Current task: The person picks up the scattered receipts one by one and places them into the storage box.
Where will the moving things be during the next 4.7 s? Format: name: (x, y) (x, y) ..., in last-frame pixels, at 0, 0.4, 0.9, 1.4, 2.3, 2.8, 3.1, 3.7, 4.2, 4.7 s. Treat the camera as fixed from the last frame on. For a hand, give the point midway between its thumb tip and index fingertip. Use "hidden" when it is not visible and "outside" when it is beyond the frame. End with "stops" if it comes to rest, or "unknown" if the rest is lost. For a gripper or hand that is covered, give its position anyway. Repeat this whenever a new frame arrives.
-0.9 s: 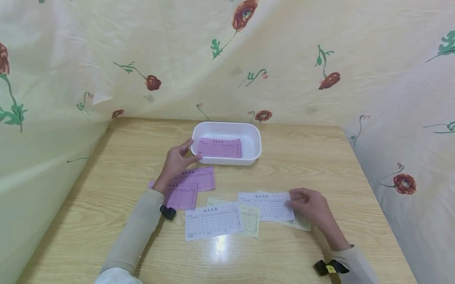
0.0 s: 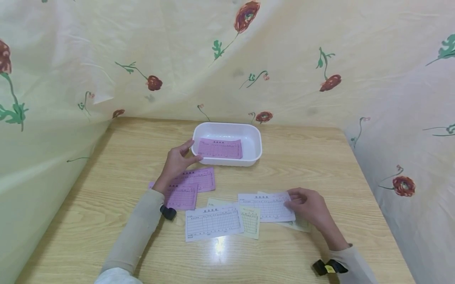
white paper receipt: (267, 207) (270, 205) (275, 196) (280, 184) (270, 157) (260, 144) (252, 138) (234, 135) (224, 138) (220, 143)
right hand: (294, 199) (298, 195) (305, 188) (311, 179) (302, 153) (292, 140) (283, 134) (262, 131) (251, 133) (245, 136)

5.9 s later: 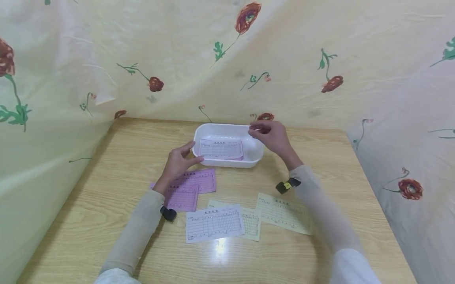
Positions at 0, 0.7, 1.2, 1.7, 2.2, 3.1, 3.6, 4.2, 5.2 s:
pale yellow paper receipt: (284, 214) (284, 214) (284, 214) (284, 214) (284, 214) (284, 214) (284, 213) (288, 210) (291, 194)
right hand: (257, 129) (288, 150) (305, 172) (314, 187) (316, 196) (318, 207) (315, 210) (319, 209) (325, 192)

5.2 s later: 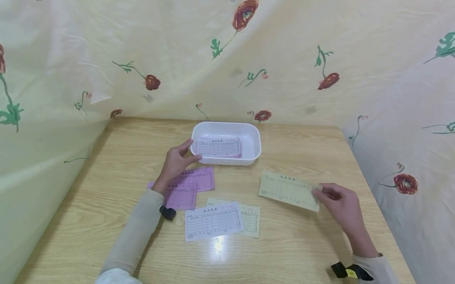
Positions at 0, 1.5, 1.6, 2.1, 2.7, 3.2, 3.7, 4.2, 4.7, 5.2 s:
pale yellow paper receipt: (289, 191) (274, 147) (271, 145) (258, 135) (240, 131) (227, 133) (221, 140) (219, 144) (218, 148) (218, 148)
right hand: (322, 188) (306, 144) (304, 141) (288, 132) (269, 126) (254, 127) (245, 133) (241, 135) (241, 134) (247, 140)

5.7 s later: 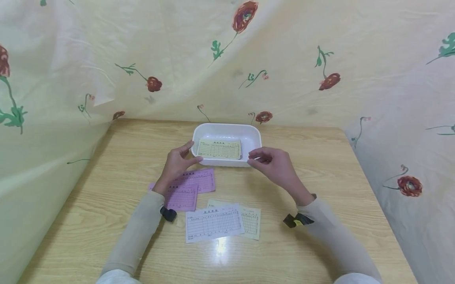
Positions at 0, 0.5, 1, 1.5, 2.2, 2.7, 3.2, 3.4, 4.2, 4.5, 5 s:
white paper receipt: (215, 223) (215, 223) (215, 223) (215, 223) (215, 222) (215, 224) (216, 226) (216, 227) (220, 220) (222, 217) (226, 206)
right hand: (256, 160) (251, 183) (249, 200) (247, 208) (245, 209) (243, 209) (243, 209) (243, 209) (247, 207) (250, 204) (256, 193)

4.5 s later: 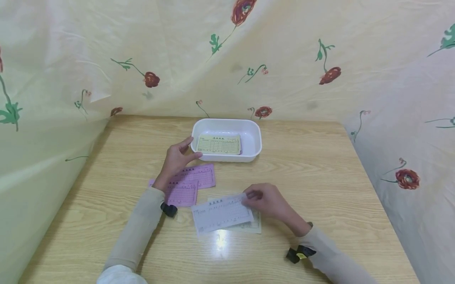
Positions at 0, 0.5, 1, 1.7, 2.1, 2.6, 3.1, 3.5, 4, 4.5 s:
white paper receipt: (223, 214) (226, 203) (231, 187) (234, 153) (234, 141) (233, 129) (227, 129) (222, 135) (220, 138) (218, 141)
right hand: (250, 200) (256, 190) (262, 176) (268, 146) (267, 135) (265, 123) (256, 124) (250, 128) (244, 130) (242, 133)

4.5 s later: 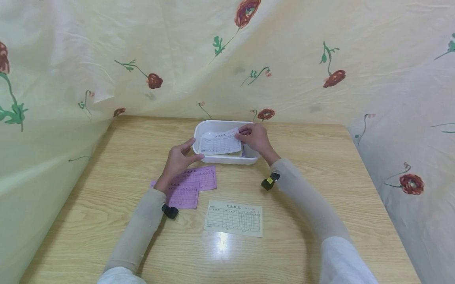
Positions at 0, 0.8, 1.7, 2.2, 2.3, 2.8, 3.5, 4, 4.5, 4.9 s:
right hand: (244, 135) (257, 138) (264, 178) (267, 198) (268, 200) (269, 207) (267, 209) stops

